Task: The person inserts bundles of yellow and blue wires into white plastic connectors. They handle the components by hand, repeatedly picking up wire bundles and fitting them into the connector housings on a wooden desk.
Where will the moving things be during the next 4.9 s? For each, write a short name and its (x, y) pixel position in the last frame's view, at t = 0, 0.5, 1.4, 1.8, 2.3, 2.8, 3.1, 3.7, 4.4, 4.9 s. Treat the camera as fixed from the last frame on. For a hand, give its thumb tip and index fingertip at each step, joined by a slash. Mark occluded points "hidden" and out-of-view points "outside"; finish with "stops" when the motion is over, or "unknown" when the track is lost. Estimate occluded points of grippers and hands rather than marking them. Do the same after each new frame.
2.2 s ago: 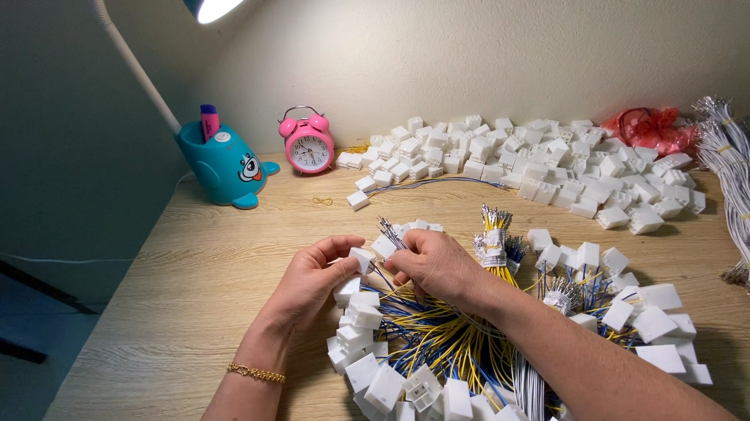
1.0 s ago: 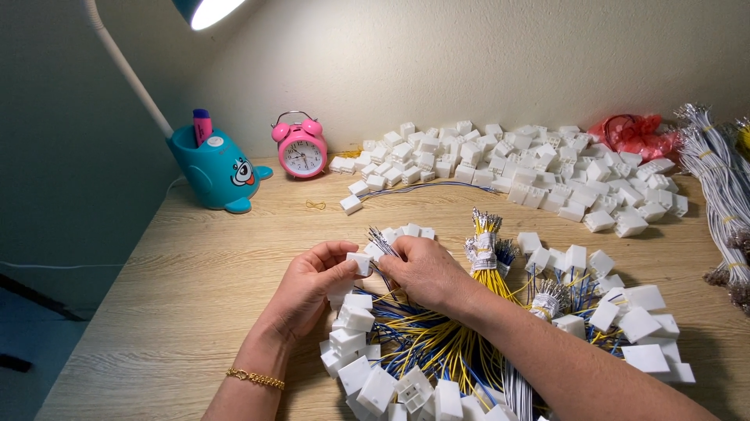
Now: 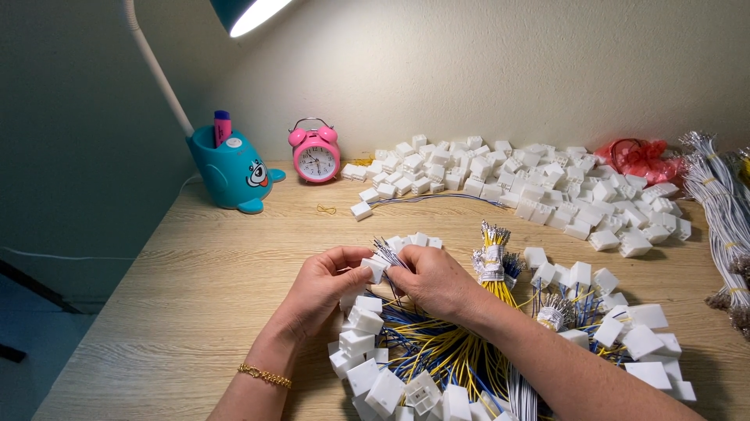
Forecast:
bundle of white wires with metal terminals: (389, 255) (390, 252) (387, 254) (394, 248) (389, 252) (392, 246) (394, 245) (402, 245) stops
white plastic connector: (374, 269) (373, 268) (373, 269) (379, 263) (377, 260) (381, 256) (381, 254) hidden hidden hidden
white plastic connector: hidden hidden hidden hidden hidden hidden (354, 289) (364, 280) (367, 284) (367, 277)
left hand: (377, 272)/(373, 254) (375, 270)/(373, 251) (377, 272)/(374, 252) (380, 264)/(376, 243) (378, 258)/(376, 243) (375, 249)/(377, 249) (362, 248)/(375, 244) (347, 284)/(366, 264) (364, 288)/(374, 278) (367, 284)/(376, 265)
right hand: (392, 272)/(397, 283) (394, 270)/(399, 279) (392, 269)/(397, 278) (395, 265)/(401, 270) (390, 267)/(394, 269) (385, 261)/(388, 262) (384, 256)/(384, 272) (395, 251)/(406, 268) (394, 255)/(398, 270) (400, 261)/(407, 269)

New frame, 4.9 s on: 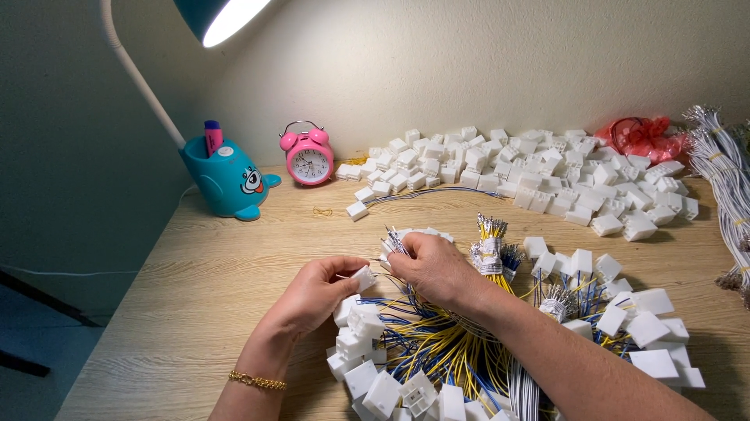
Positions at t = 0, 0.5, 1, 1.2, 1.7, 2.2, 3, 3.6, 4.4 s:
bundle of white wires with metal terminals: (397, 244) (394, 250) (388, 259) (388, 261) (392, 254) stops
left hand: (364, 286)/(372, 265) (364, 285)/(374, 264) (365, 286)/(372, 264) (367, 284)/(374, 262) (367, 282)/(374, 258) (356, 275)/(365, 258) (356, 274)/(366, 256) stops

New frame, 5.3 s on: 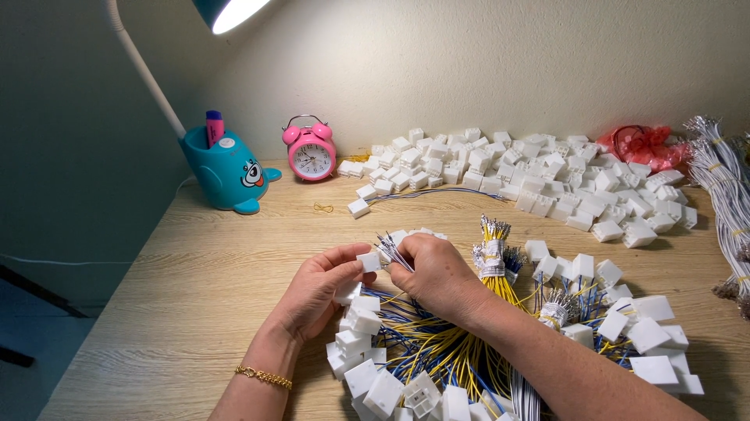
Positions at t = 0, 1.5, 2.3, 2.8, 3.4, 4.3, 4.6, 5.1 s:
right hand: (391, 265)/(404, 269) (391, 266)/(405, 270) (388, 267)/(402, 274) (387, 256)/(395, 265) (400, 254)/(398, 270) (391, 265)/(392, 273) (388, 269)/(387, 276) (388, 271)/(392, 270)

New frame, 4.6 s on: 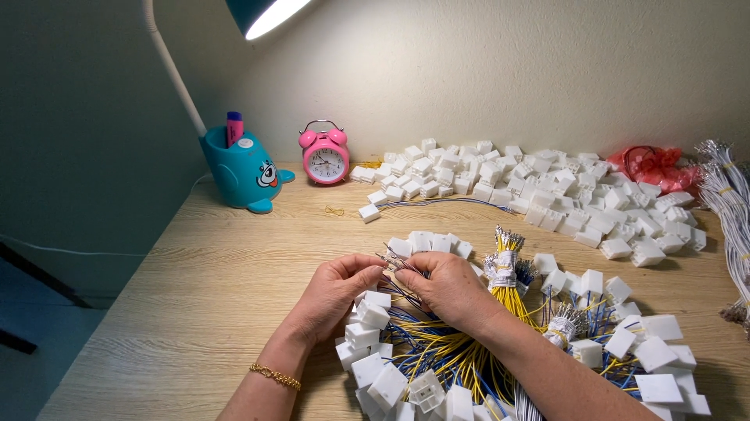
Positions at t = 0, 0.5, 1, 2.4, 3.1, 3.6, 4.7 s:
bundle of white wires with metal terminals: (396, 264) (404, 258) stops
left hand: (384, 270)/(387, 261) (385, 267)/(389, 262) (384, 267)/(389, 265) (370, 278)/(373, 257) (371, 276)/(368, 257) (372, 275)/(371, 258) (383, 275)/(384, 256)
right hand: (399, 272)/(397, 279) (399, 274)/(403, 273) (396, 274)/(399, 273) (407, 267)/(410, 272) stops

